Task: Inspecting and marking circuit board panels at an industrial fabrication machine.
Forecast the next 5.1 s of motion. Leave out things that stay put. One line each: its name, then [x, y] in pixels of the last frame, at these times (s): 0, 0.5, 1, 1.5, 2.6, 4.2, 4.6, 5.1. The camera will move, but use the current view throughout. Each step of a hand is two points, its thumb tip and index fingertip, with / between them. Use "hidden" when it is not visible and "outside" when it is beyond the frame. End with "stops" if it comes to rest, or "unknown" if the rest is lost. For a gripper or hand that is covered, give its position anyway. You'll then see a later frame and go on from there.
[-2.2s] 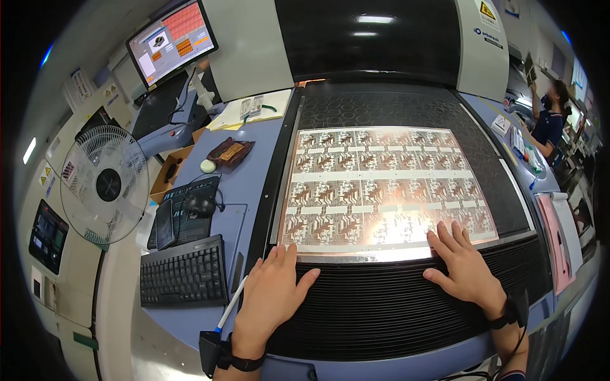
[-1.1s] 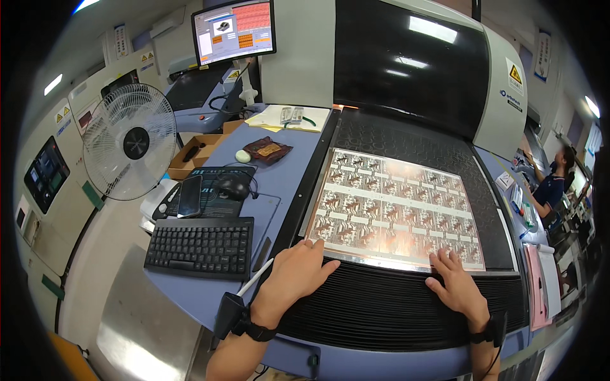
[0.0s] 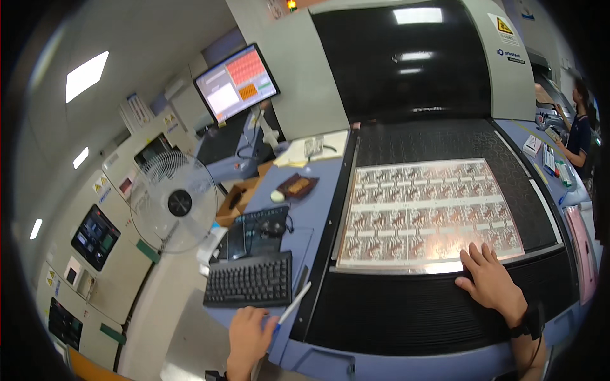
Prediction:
white pen with blue cap: [293, 305] [419, 285] [442, 288] [435, 298] [431, 300] [426, 307] stops
left hand: [269, 317]/[262, 313] [410, 309]/[393, 306] [422, 314]/[409, 307] [419, 317]/[409, 310] [403, 322]/[400, 317] stops
right hand: [458, 284]/[466, 253] [422, 320]/[416, 279] [450, 300]/[446, 273] [448, 303]/[444, 276] [431, 307]/[429, 286] unknown

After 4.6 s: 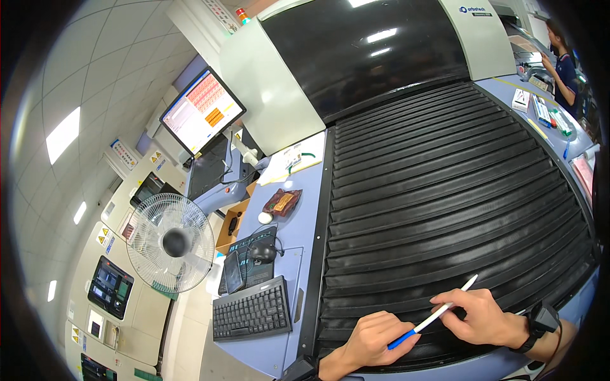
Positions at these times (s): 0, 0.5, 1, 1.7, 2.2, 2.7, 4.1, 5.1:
white pen with blue cap: [434, 315] [433, 316] [433, 316] [435, 315] [437, 318] [443, 312] [435, 316] [483, 250]
right hand: [442, 313]/[434, 300] [442, 314]/[435, 301] [442, 314]/[435, 300] [443, 315]/[435, 299] [440, 315]/[439, 296] [446, 306]/[445, 291] [439, 313]/[436, 300] [478, 238]/[482, 226]

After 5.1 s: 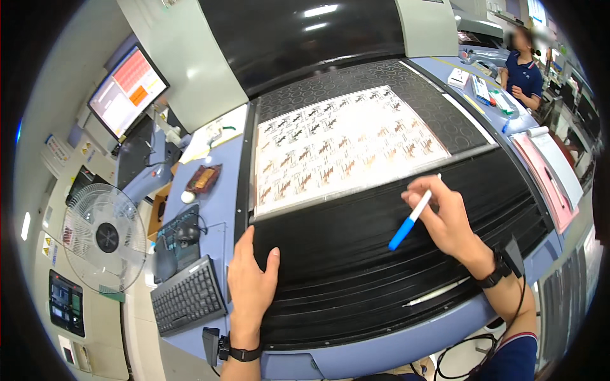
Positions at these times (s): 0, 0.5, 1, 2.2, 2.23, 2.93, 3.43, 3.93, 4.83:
copper circuit board panel: [338, 145] [350, 171] [295, 238] [275, 288] [275, 287] [196, 326] outside [214, 380] [214, 380]
white pen with blue cap: [416, 213] [406, 215] [389, 317] [447, 311] [447, 310] [476, 285] [479, 277] [451, 289] [567, 277]
left hand: [272, 251]/[248, 229] [259, 244]/[248, 233] [278, 316]/[253, 279] [215, 380]/[215, 367] [215, 380]/[215, 366] outside outside outside [313, 287]/[318, 279]
right hand: [409, 201]/[412, 189] [400, 220]/[407, 180] [374, 305]/[376, 259] [406, 312]/[409, 310] [407, 311]/[410, 309] [443, 279]/[445, 281] [451, 269]/[449, 273] [415, 290]/[413, 287] [568, 273]/[578, 271]

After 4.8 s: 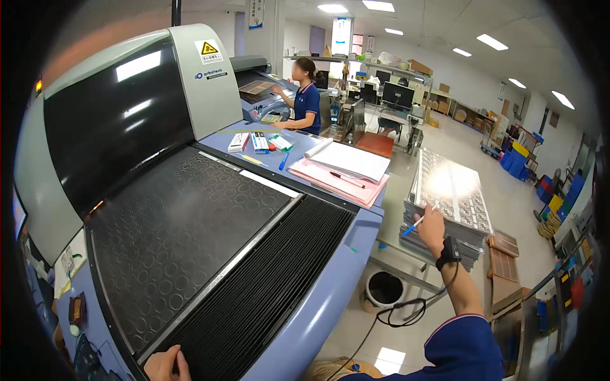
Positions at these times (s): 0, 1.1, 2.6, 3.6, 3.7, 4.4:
white pen with blue cap: [419, 221] [474, 200] [357, 172] [288, 150] [288, 142] [246, 253]
copper circuit board panel with blue back: [451, 189] [340, 85] [149, 241] [139, 199] [133, 168] [146, 283]
left hand: [179, 355]/[177, 348] [169, 354]/[167, 344] [119, 347]/[131, 330] [178, 351]/[149, 328] [178, 352]/[145, 328] [138, 351]/[134, 326]
right hand: [417, 218]/[428, 208] [445, 167]/[432, 161] [311, 165]/[289, 165] [209, 156]/[199, 137] [209, 143]/[202, 126] [225, 242]/[216, 238]

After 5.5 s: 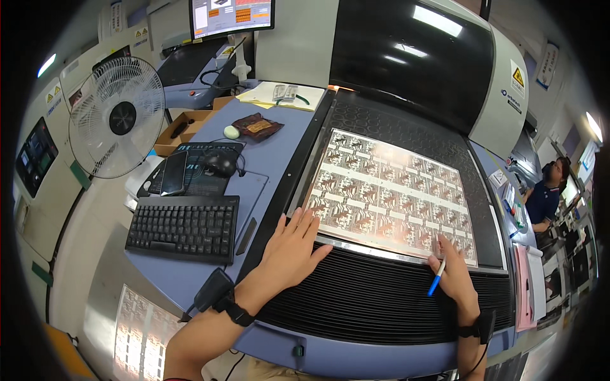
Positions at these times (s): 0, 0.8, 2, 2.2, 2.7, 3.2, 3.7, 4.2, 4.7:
white pen with blue cap: [438, 273] [436, 286] [439, 280] [438, 282] [436, 280] stops
left hand: [328, 248]/[313, 217] [315, 255]/[303, 223] [318, 253]/[305, 223] [317, 254]/[303, 224] [215, 271]/[204, 243] [198, 251]/[180, 227] [219, 279]/[212, 260] stops
right hand: [428, 261]/[438, 237] [424, 273]/[436, 248] [431, 270]/[439, 248] [430, 272]/[436, 249] [429, 276]/[435, 251] [425, 279]/[433, 256] [422, 272]/[430, 250] stops

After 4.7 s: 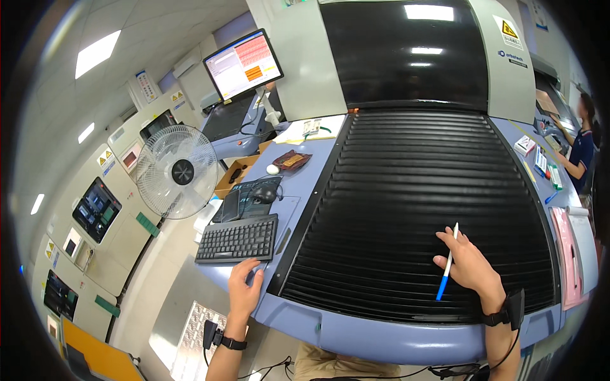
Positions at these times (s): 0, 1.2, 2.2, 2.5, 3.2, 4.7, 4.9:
white pen with blue cap: [448, 263] [465, 262] [422, 254] [406, 266] [388, 272] [390, 271] [396, 271]
left hand: [261, 274]/[258, 264] [377, 276]/[385, 265] [362, 248]/[366, 240] [360, 250]/[364, 241] [353, 253]/[358, 246] [358, 260]/[351, 256] [363, 263]/[357, 258]
right hand: [436, 260]/[442, 235] [445, 258]/[453, 238] [408, 233]/[409, 225] [393, 246]/[395, 234] [376, 256]/[378, 241] [382, 258]/[381, 242] [386, 258]/[385, 244]

